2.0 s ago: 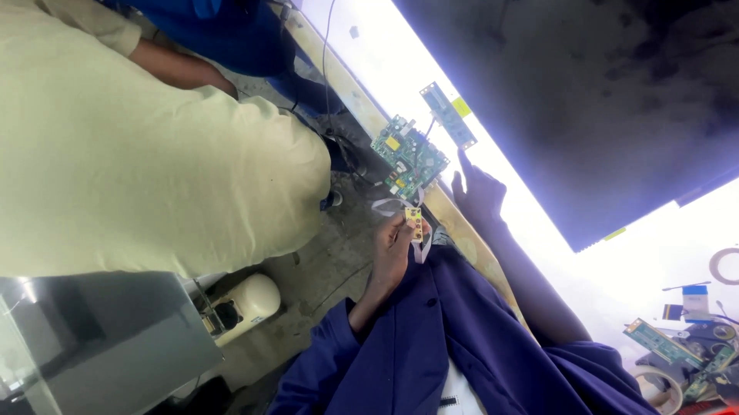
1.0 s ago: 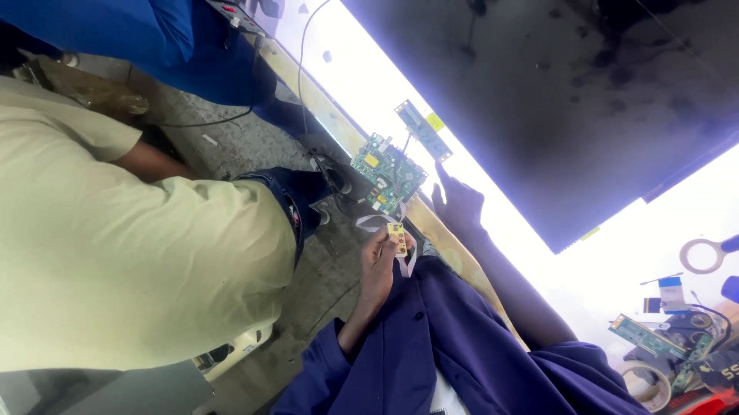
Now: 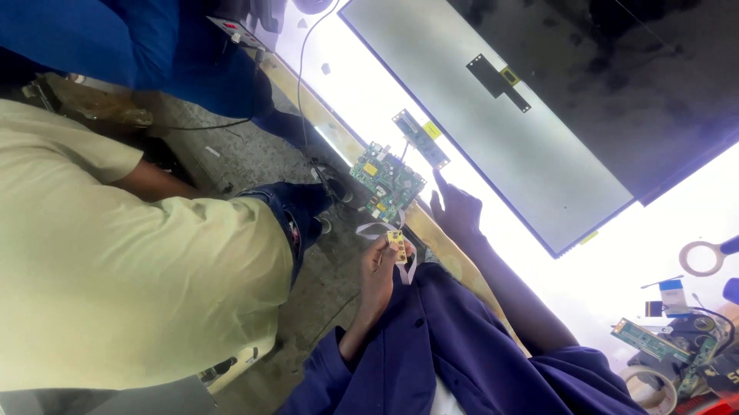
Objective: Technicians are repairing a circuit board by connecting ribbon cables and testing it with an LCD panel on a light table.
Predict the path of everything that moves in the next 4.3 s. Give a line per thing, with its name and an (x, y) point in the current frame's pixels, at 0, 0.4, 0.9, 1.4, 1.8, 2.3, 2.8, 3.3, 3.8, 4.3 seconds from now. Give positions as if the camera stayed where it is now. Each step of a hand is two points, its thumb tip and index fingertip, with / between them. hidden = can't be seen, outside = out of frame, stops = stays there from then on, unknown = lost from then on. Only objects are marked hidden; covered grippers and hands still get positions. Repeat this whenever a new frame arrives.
right hand: (435, 193)/(434, 166) (435, 195)/(435, 171) (439, 194)/(437, 168) (465, 173)/(485, 147) (461, 175)/(485, 148) stops

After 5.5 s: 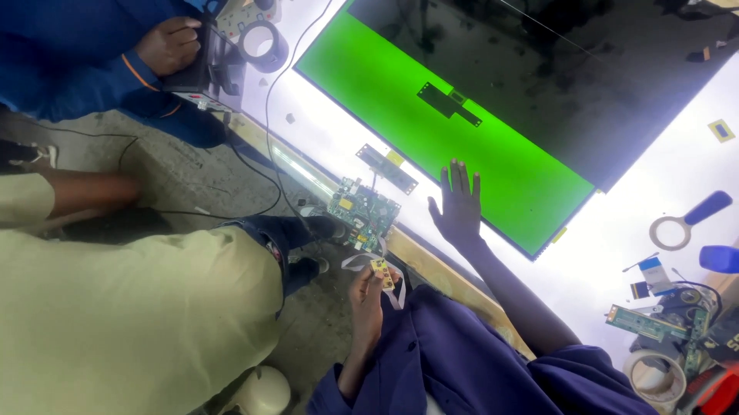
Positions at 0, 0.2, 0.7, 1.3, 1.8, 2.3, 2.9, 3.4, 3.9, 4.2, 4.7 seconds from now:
right hand: (431, 195)/(444, 169) (433, 194)/(446, 168) (436, 196)/(448, 169) (435, 196)/(447, 169) (436, 195)/(448, 169) (431, 196)/(445, 169) (432, 198)/(444, 170) (431, 198)/(444, 170) (430, 205)/(434, 178) (419, 226)/(409, 211) (419, 225)/(407, 207)

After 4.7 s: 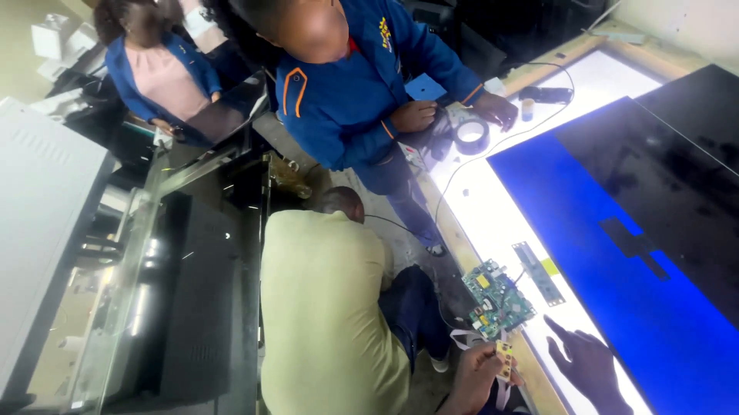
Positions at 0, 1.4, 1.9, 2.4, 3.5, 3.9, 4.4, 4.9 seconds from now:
left hand: (506, 354)/(515, 360) (502, 359)/(512, 365) (510, 355)/(519, 365) (508, 357)/(520, 365) (516, 364)/(528, 365) stops

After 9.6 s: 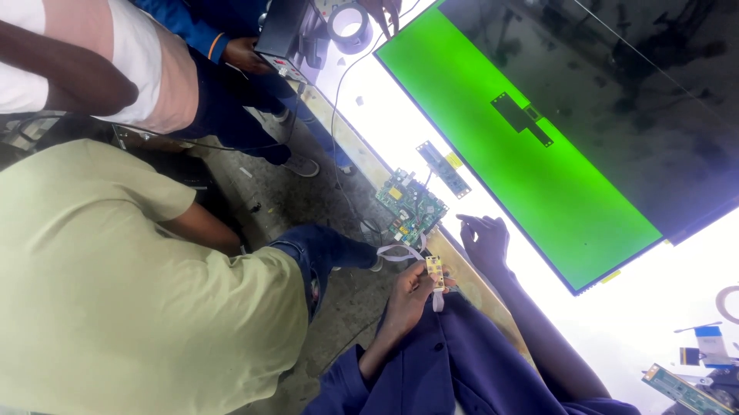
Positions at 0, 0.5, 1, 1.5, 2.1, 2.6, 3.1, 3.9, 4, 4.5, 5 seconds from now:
left hand: (440, 273)/(450, 269) (440, 273)/(451, 269) (440, 273)/(449, 269) (436, 274)/(439, 279) (433, 275)/(442, 275) (432, 277)/(436, 284) (434, 276)/(440, 279) (436, 276)/(449, 277) stops

